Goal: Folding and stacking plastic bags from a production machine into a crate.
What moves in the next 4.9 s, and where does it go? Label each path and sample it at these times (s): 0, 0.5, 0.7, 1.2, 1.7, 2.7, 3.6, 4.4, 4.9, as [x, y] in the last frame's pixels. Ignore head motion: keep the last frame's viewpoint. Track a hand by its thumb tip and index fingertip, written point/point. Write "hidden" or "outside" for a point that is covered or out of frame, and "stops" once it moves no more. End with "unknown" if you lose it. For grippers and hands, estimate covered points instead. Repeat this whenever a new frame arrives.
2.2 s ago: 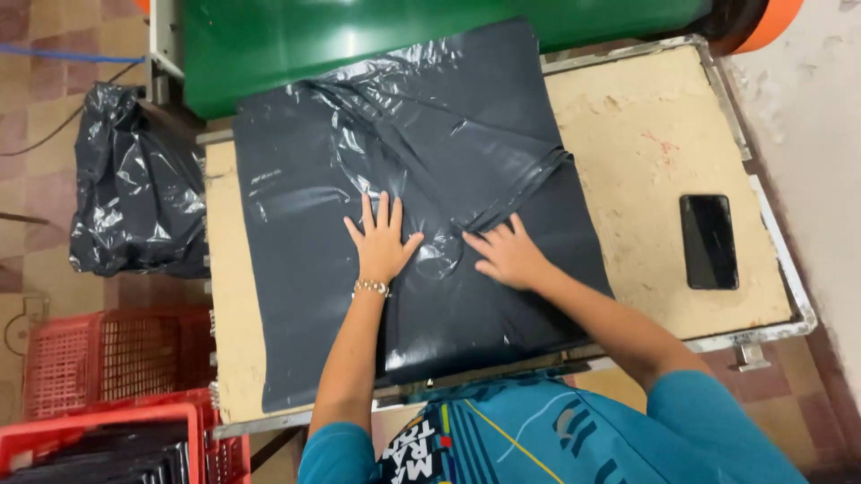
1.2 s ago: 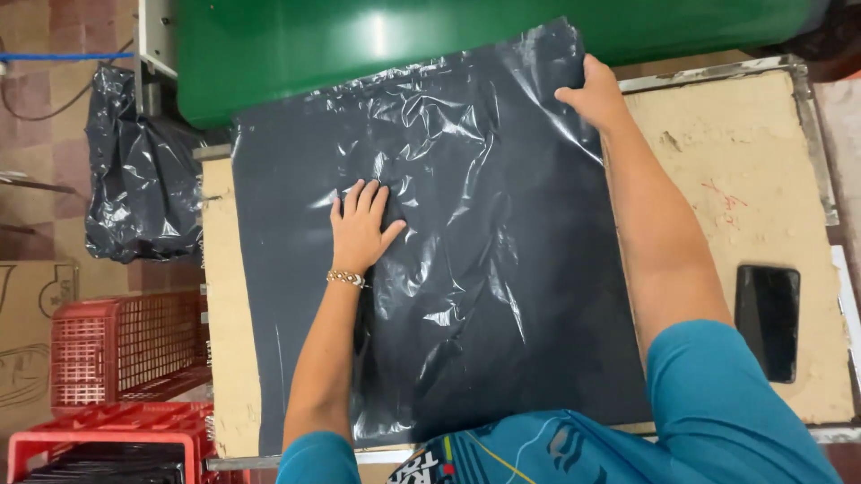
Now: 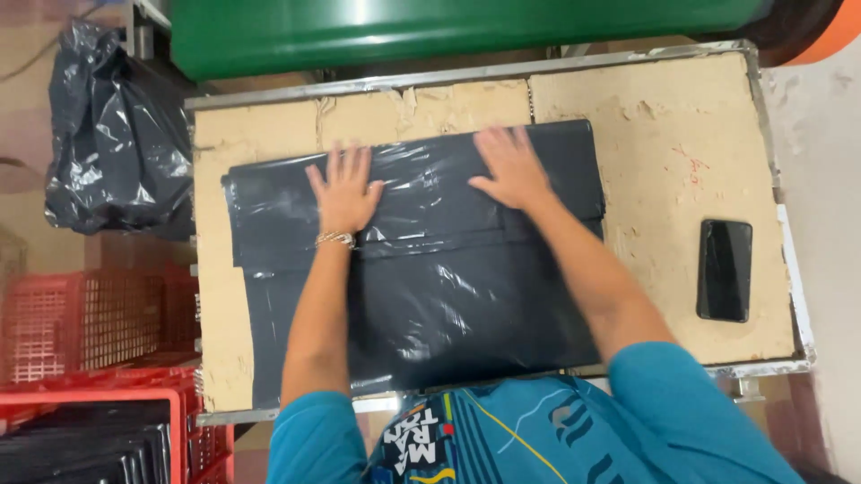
black plastic bag bundle: [420, 258] [429, 243] [417, 223] [418, 285] [418, 286] [423, 276] [424, 281] [462, 325] [516, 276]
left hand: [378, 183]/[366, 149] [251, 163]/[245, 157] [211, 161]/[208, 159] [239, 332]/[244, 333] [355, 351]/[340, 323] [412, 272]/[398, 236] [324, 352]/[301, 314] [428, 300]/[426, 317] [428, 275]/[420, 283]
right hand: [469, 181]/[474, 135] [567, 110]/[577, 105] [604, 98]/[610, 89] [621, 303]/[621, 305] [493, 341]/[499, 303] [401, 272]/[413, 230] [506, 294]/[520, 260] [430, 387]/[426, 380] [504, 350]/[507, 354]

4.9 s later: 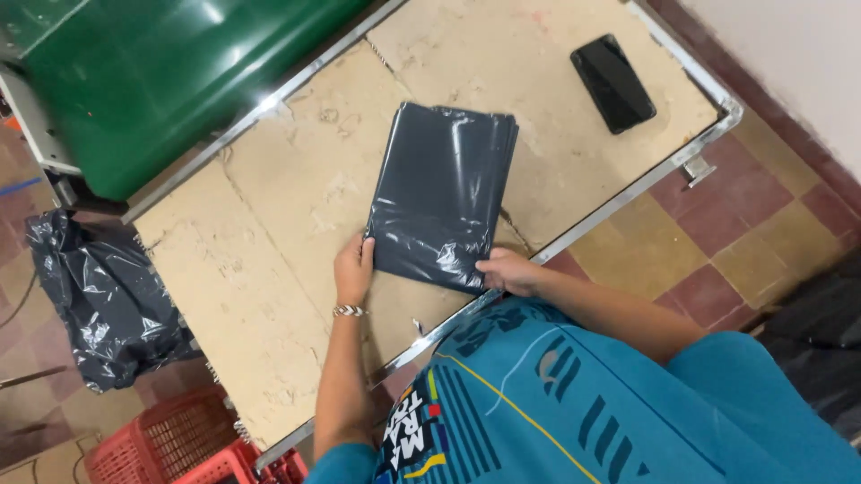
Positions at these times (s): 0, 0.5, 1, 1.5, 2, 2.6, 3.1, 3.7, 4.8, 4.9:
black plastic bag bundle: [441, 195] [445, 201] [455, 206] [365, 385] outside outside outside outside outside outside
left hand: [371, 237]/[371, 249] [392, 201]/[371, 207] [422, 203]/[410, 200] outside outside outside outside outside outside outside
right hand: [466, 259]/[474, 262] [519, 237]/[514, 242] [509, 213]/[501, 185] [388, 339]/[379, 310] outside outside outside outside outside outside

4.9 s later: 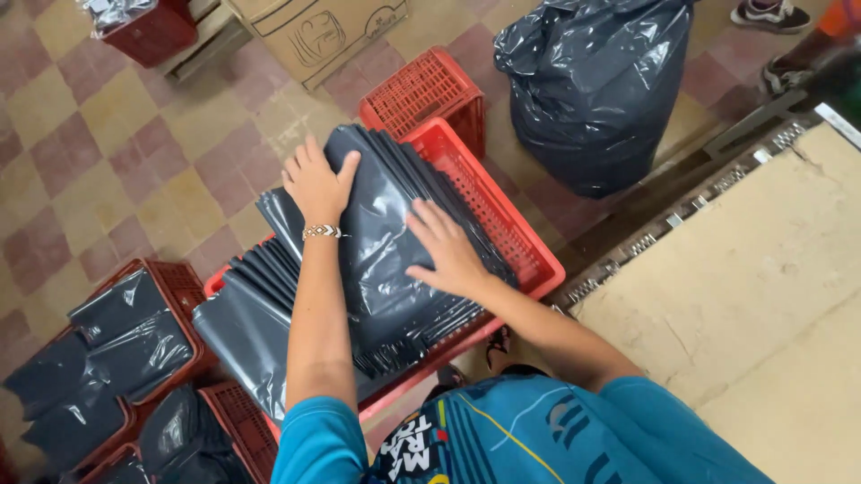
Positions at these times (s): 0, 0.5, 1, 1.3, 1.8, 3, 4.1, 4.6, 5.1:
black plastic bag bundle: [379, 239] [360, 220] [360, 220] [360, 220] [360, 220] hidden hidden hidden hidden
left hand: [355, 151]/[314, 139] [420, 423]/[425, 407] outside/[453, 461] outside outside outside outside outside unknown
right hand: [407, 273]/[404, 214] [537, 357]/[542, 336] [500, 472]/[500, 460] outside outside outside outside outside outside

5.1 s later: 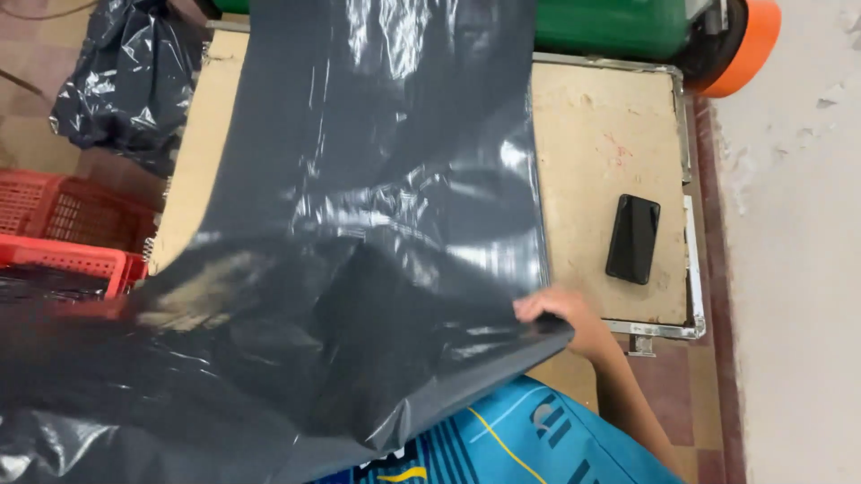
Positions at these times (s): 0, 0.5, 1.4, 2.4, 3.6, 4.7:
black plastic bag bundle: [363, 249] [388, 116] [393, 113] [396, 132] [400, 155] [396, 167]
right hand: [530, 334]/[524, 323] [543, 128]/[565, 127] [553, 225]/[558, 230] [387, 174]/[397, 140] [536, 74]/[541, 67] [483, 102]/[490, 77]

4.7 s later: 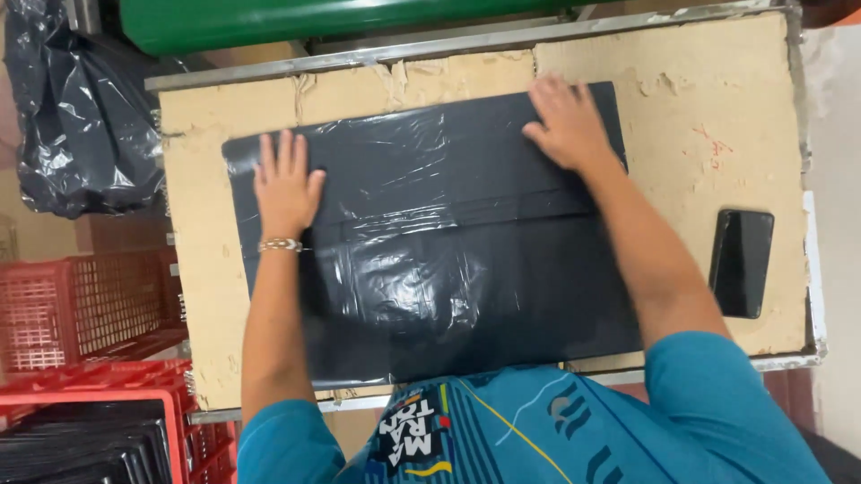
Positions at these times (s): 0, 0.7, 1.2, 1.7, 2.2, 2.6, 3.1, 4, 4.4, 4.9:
black plastic bag bundle: [433, 235] [435, 257] [435, 283] [437, 289] [431, 279] [433, 280] [440, 272] [509, 313] [539, 284] [535, 273]
left hand: [319, 169]/[298, 135] [173, 205]/[175, 217] [264, 349]/[264, 359] [410, 337]/[383, 303] [324, 306]/[278, 288] [441, 278]/[420, 230] [327, 328]/[274, 292] [425, 271]/[428, 274] [436, 276]/[428, 281] [519, 221]/[504, 197]
right hand: [525, 126]/[529, 86] [646, 125]/[655, 131] [615, 299]/[613, 315] [447, 347]/[450, 298] [544, 285]/[580, 245] [424, 266]/[437, 217] [568, 249]/[612, 218] [508, 352]/[496, 347] [525, 361]/[516, 353] [568, 369]/[559, 349]

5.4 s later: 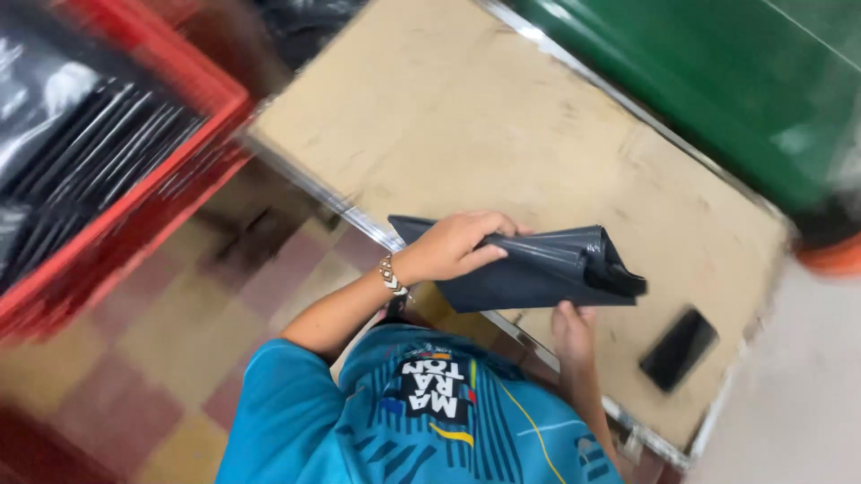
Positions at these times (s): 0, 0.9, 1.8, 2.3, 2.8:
black plastic bag bundle: [531, 269] [10, 186] outside outside outside
left hand: [510, 255]/[513, 240] outside outside outside outside
right hand: [564, 299]/[568, 288] [133, 183]/[144, 164] [24, 12]/outside [1, 48]/outside outside

